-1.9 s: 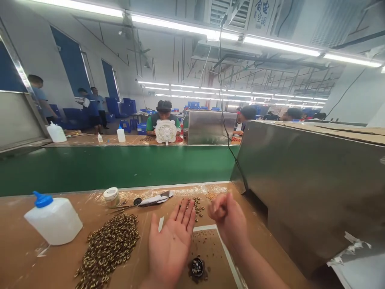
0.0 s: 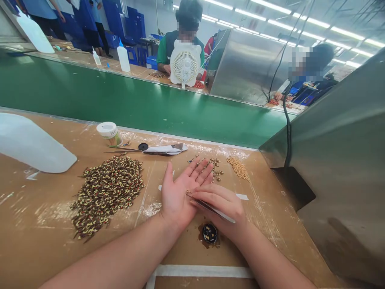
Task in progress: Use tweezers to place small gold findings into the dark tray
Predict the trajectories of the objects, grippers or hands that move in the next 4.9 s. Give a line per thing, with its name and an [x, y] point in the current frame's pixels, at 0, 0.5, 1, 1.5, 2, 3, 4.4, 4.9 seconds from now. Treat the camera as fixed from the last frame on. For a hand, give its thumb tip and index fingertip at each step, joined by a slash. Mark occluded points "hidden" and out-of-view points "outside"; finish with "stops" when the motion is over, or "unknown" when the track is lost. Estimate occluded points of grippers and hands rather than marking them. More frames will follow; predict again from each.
metal tweezers: [214, 210] [210, 193] [243, 175] [248, 177] [249, 180] [243, 221] [242, 222] [256, 198]
small gold finding: [188, 193] [193, 189] [216, 176] [217, 177] [219, 176] hidden [219, 178] [223, 185]
left hand: [171, 160]/[198, 157] [178, 159]/[202, 158] [220, 172]/[217, 187] [220, 172]/[217, 186] [223, 172]/[215, 186] [215, 175]/[214, 171] [218, 179]/[218, 178] [225, 187]/[224, 181]
right hand: [199, 203]/[191, 198] [202, 193]/[199, 191] [225, 178]/[226, 175] [229, 178]/[232, 174] [229, 178]/[229, 176] [229, 223]/[226, 230] [224, 224]/[221, 234] [255, 195]/[251, 200]

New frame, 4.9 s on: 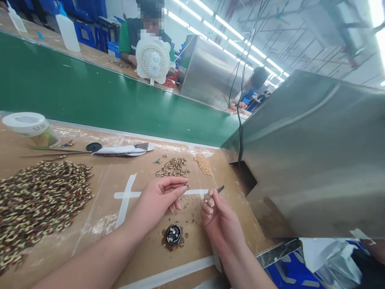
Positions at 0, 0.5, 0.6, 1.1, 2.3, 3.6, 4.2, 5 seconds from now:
metal tweezers: [215, 193] [215, 185] [214, 189] [208, 191] [212, 186] [212, 187] [211, 186] [203, 170]
small gold finding: [187, 185] [189, 187] [185, 185] [181, 181] [188, 192] [187, 194] [190, 194] [166, 169]
left hand: [189, 186]/[189, 181] [190, 191]/[188, 188] [187, 187]/[184, 185] [183, 182]/[177, 181] [188, 193]/[184, 188] [185, 195]/[172, 197] [189, 196]/[176, 196] [164, 167]/[164, 178]
right hand: [213, 191]/[211, 196] [205, 185]/[202, 190] [200, 187]/[197, 192] [195, 191]/[193, 198] [203, 185]/[201, 190] [200, 186]/[197, 197] [201, 185]/[198, 194] [191, 169]/[192, 178]

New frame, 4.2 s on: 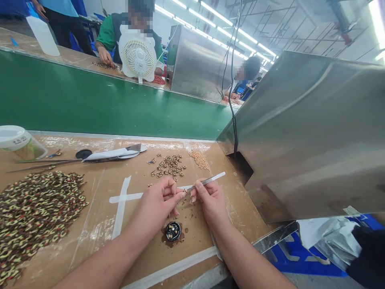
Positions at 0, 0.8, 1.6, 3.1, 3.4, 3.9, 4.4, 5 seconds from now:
metal tweezers: [206, 181] [197, 166] [192, 168] [221, 153] [212, 157] [210, 160] [206, 179] [203, 173]
small gold finding: [185, 192] [157, 169] [141, 181] [142, 168] [166, 169] [167, 170] [180, 185] [179, 183]
left hand: [184, 194]/[171, 195] [154, 168]/[157, 179] [138, 174]/[133, 187] [145, 167]/[136, 172] [171, 168]/[158, 170] [166, 169]/[169, 171] [177, 182]/[180, 191] [179, 179]/[176, 195]
right hand: [195, 181]/[193, 190] [185, 167]/[188, 175] [187, 172]/[185, 173] [215, 154]/[209, 158] [207, 158]/[202, 162] [203, 160]/[201, 163] [193, 181]/[191, 181] [195, 177]/[188, 179]

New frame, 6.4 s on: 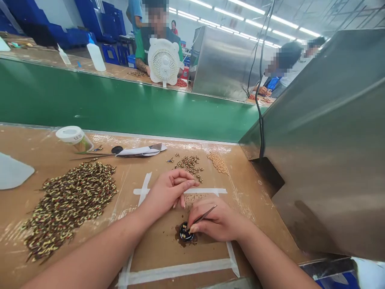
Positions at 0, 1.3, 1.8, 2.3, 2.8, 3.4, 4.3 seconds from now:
metal tweezers: [203, 217] [202, 224] [222, 184] [225, 173] [214, 185] [217, 184] [224, 180]
small gold finding: [196, 183] [192, 181] [195, 180] [193, 180] [189, 176] [189, 177] [191, 180]
right hand: [189, 231]/[188, 233] [188, 240]/[189, 242] [214, 187]/[209, 194] [224, 170]/[218, 178] [202, 187]/[201, 194] [207, 187]/[208, 195] [211, 181]/[211, 191]

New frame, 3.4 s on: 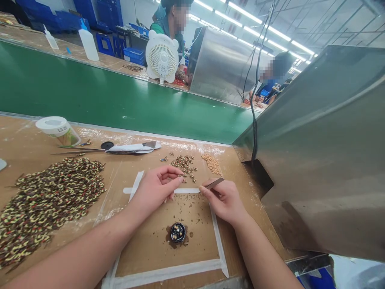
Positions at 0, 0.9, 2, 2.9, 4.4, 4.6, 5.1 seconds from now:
metal tweezers: [211, 185] [218, 180] [224, 169] [218, 173] [213, 175] stops
small gold finding: [183, 177] [185, 180] [188, 185] [188, 179] stops
left hand: [184, 177]/[181, 176] [188, 181]/[185, 179] [191, 185]/[185, 183] [191, 180]/[188, 174] [190, 178]/[185, 174] [188, 179]/[184, 175] [191, 178]/[186, 172]
right hand: [201, 187]/[201, 195] [206, 182]/[205, 192] [224, 165]/[220, 170] [208, 169]/[202, 177] [204, 171]/[199, 179] [204, 171]/[199, 180] [205, 170]/[199, 175]

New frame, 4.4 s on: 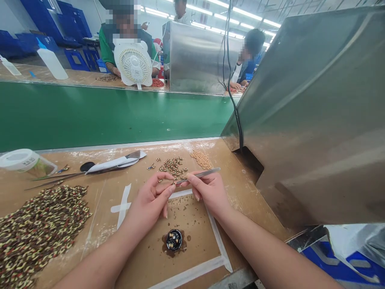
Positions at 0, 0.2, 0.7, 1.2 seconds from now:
metal tweezers: [198, 176] [198, 176] [199, 175] [205, 166]
small gold finding: [175, 184] [175, 183] [175, 184] [167, 178]
left hand: [176, 183]/[172, 180] [175, 185]/[171, 181] [177, 183]/[173, 178] [170, 177]/[167, 178]
right hand: [187, 174]/[185, 183] [187, 174]/[185, 184] [188, 172]/[185, 178] [197, 162]/[191, 168]

